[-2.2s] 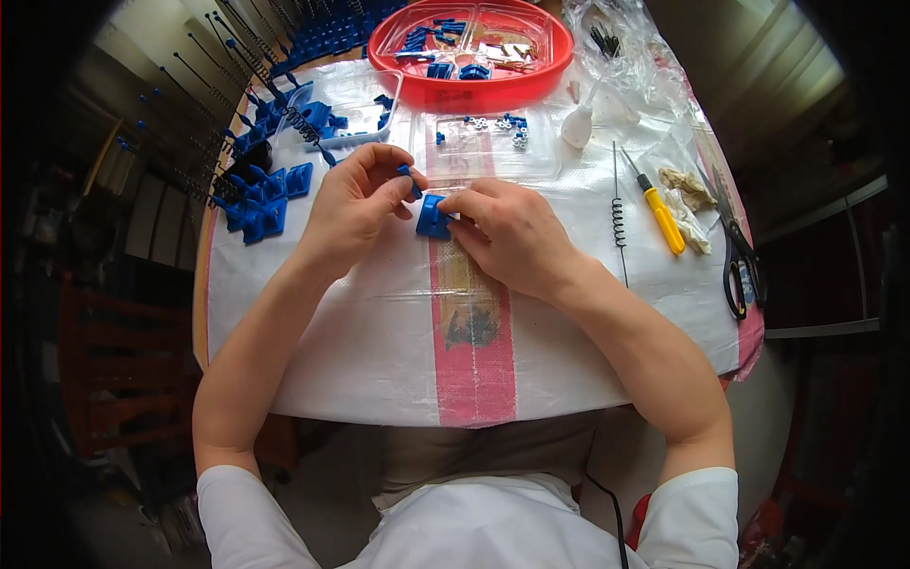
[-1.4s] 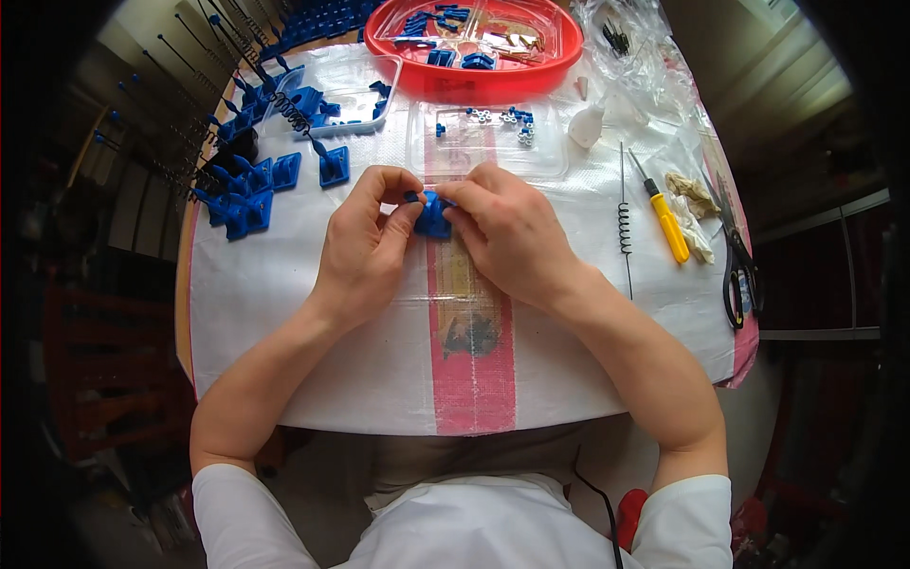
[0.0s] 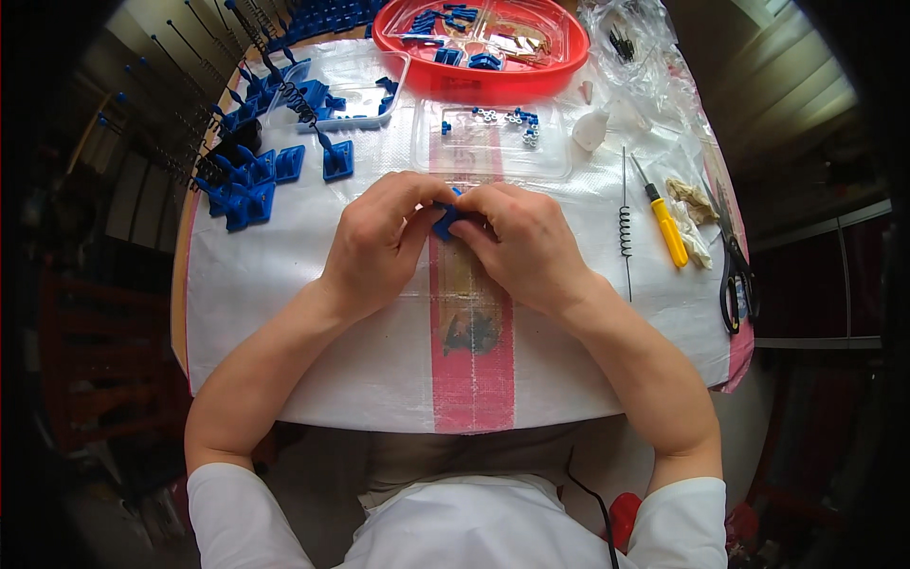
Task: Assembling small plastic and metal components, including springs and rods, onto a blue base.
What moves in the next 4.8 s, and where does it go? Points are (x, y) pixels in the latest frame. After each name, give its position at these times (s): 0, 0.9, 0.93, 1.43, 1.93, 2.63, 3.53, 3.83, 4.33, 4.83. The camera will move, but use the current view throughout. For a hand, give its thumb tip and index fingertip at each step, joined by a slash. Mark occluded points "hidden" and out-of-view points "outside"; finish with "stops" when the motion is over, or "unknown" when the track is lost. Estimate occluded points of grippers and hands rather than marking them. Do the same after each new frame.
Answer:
blue square plastic base: (448, 219) (452, 223) (452, 222) (451, 223) (438, 226) (446, 219) (449, 183) (489, 154) (551, 115) (530, 126)
small blue plastic peg: hidden hidden hidden hidden hidden (432, 198) (439, 175) hidden hidden hidden
left hand: (430, 210)/(446, 194) (429, 212)/(449, 196) (430, 212)/(450, 197) (435, 213)/(457, 194) (439, 243)/(453, 205) (441, 242)/(441, 165) (438, 222)/(450, 168) (419, 176)/(433, 132) (484, 117)/(484, 109) (474, 117)/(468, 116)
right hand: (462, 226)/(466, 209) (468, 231)/(472, 221) (468, 232)/(473, 222) (461, 228)/(471, 215) (464, 235)/(469, 215) (468, 213)/(468, 203) (462, 192)/(460, 176) (507, 149)/(503, 140) (567, 114)/(562, 108) (548, 123)/(544, 117)

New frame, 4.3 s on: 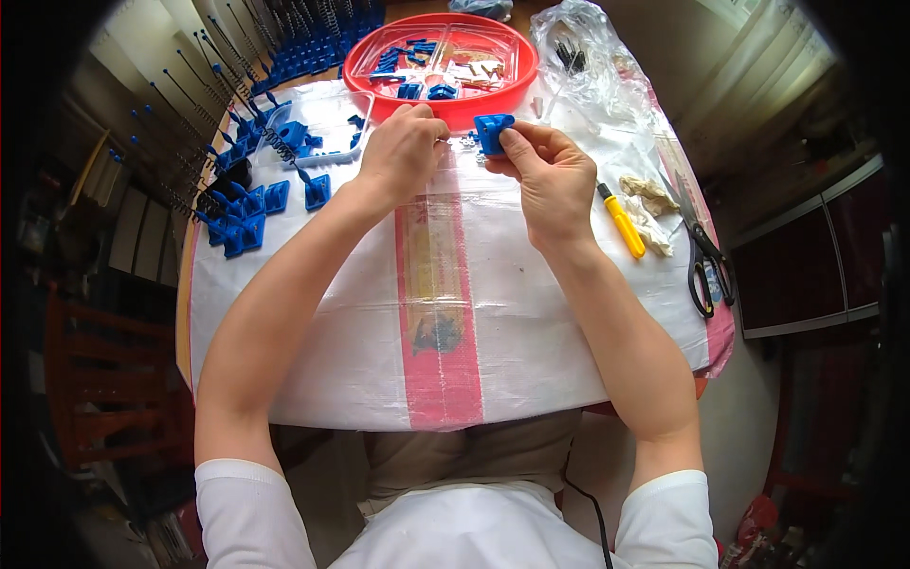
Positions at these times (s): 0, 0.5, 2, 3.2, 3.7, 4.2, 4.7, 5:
blue square plastic base: (493, 134) (476, 146) (438, 177) (418, 176) (405, 201) (404, 213) (390, 210) (394, 211)
small blue plastic peg: hidden hidden (451, 163) (420, 183) (391, 200) (389, 212) (371, 212) (375, 214)
yellow-handled screwdriver: (616, 211) (616, 211) (616, 211) (616, 211) (616, 211) (653, 193) (502, 179) (492, 195)
small metal screw: hidden hidden hidden (435, 171) (417, 195) (414, 208) (398, 205) (403, 206)
left hand: (442, 143)/(443, 136) (435, 144)/(430, 144) (422, 179)/(425, 168) (398, 167)/(433, 147) (384, 202)/(416, 174) (385, 210)/(420, 185) (371, 209)/(401, 182) (372, 211)/(405, 182)
right hand: (506, 130)/(504, 126) (490, 141)/(489, 136) (455, 171)/(448, 166) (450, 172)/(444, 171) (624, 144)/(633, 147) (649, 210)/(657, 206) (522, 187)/(528, 161) (511, 201)/(515, 181)

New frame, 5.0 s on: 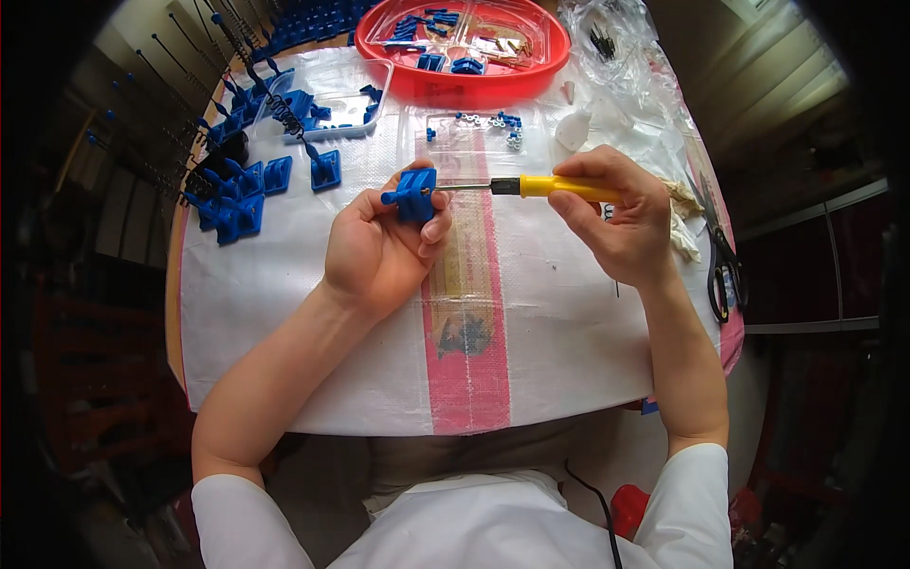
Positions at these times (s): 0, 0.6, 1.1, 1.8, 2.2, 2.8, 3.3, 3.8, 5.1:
small blue plastic peg: (395, 198) (398, 204) (405, 199) (409, 197) (409, 193) (406, 188) (405, 183) (408, 181) (413, 176)
left hand: (392, 194)/(430, 163) (392, 198)/(426, 164) (396, 192)/(436, 163) (398, 191)/(430, 160) (397, 188)/(430, 160) (392, 188)/(433, 159) (392, 182)/(429, 156) (396, 176)/(430, 157) (424, 186)/(442, 171)
right hand: (554, 195)/(560, 173) (558, 199)/(569, 169) (567, 183)/(564, 195) (573, 178)/(570, 205) (570, 176)/(562, 199) (572, 178)/(561, 205) (561, 192)/(562, 198) (558, 190)/(561, 200) (542, 214)/(555, 192)

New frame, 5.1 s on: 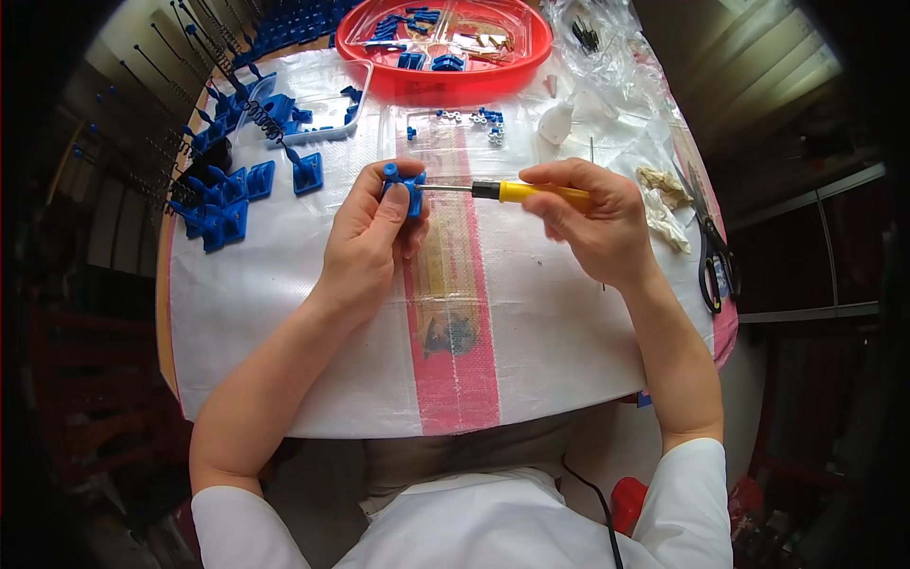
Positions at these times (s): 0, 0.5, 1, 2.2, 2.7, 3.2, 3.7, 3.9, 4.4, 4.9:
blue square plastic base: (407, 196) (408, 198) (413, 204) (423, 210) (414, 195) (434, 207) (441, 238) (437, 245) (437, 227) (441, 221)
small blue plastic peg: (394, 175) (396, 179) (400, 188) (411, 190) (401, 177) (431, 211) (468, 235) (467, 238) (440, 194) (441, 201)
yellow-handled screwdriver: (510, 191) (511, 208) (514, 213) (519, 227) (555, 209) (632, 155) (621, 178) stops
small metal screw: (418, 186) (419, 190) (424, 197) (432, 204) hidden hidden hidden hidden hidden hidden
left hand: (405, 185)/(423, 169) (407, 191)/(423, 174) (412, 196)/(431, 182) (425, 207)/(441, 195) (416, 190)/(432, 175) (443, 214)/(450, 177) (463, 242)/(471, 219) (466, 244)/(469, 234) (442, 201)/(450, 198) (434, 214)/(444, 204)
right hand: (526, 209)/(539, 186) (526, 221)/(538, 208) (518, 229)/(527, 212) (508, 243)/(536, 247) (555, 223)/(564, 213) (630, 151)/(642, 159) (624, 133)/(635, 140) (560, 171)/(570, 172) (571, 131)/(586, 138) (537, 161)/(552, 166)

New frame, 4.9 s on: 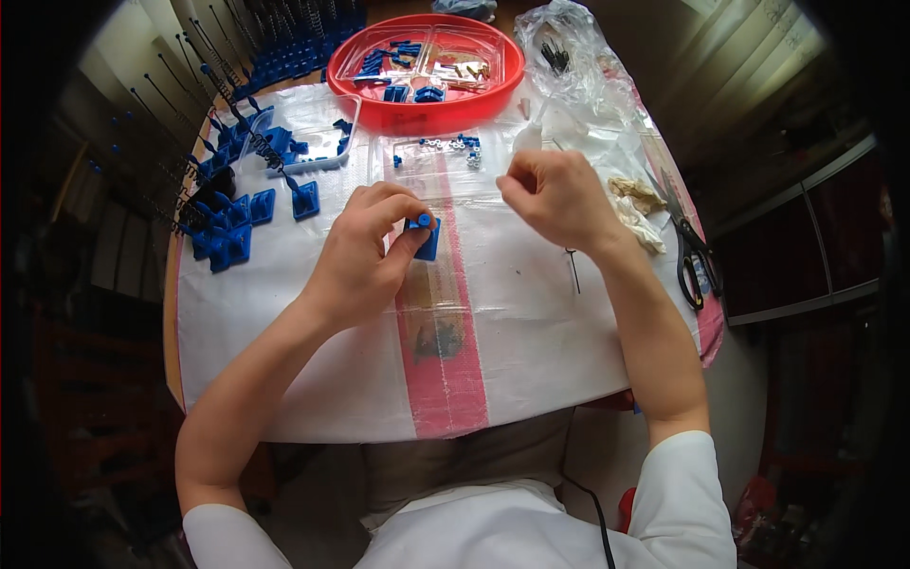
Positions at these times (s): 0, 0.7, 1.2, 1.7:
small blue plastic peg: (424, 222) (422, 227) (426, 234) (428, 241)
left hand: (418, 233)/(426, 224) (419, 242)/(429, 228) (426, 247)/(427, 233) (427, 253)/(434, 232)
right hand: (508, 181)/(523, 184) (582, 145)/(584, 144) (577, 60)/(575, 54) (570, 70)/(584, 73)

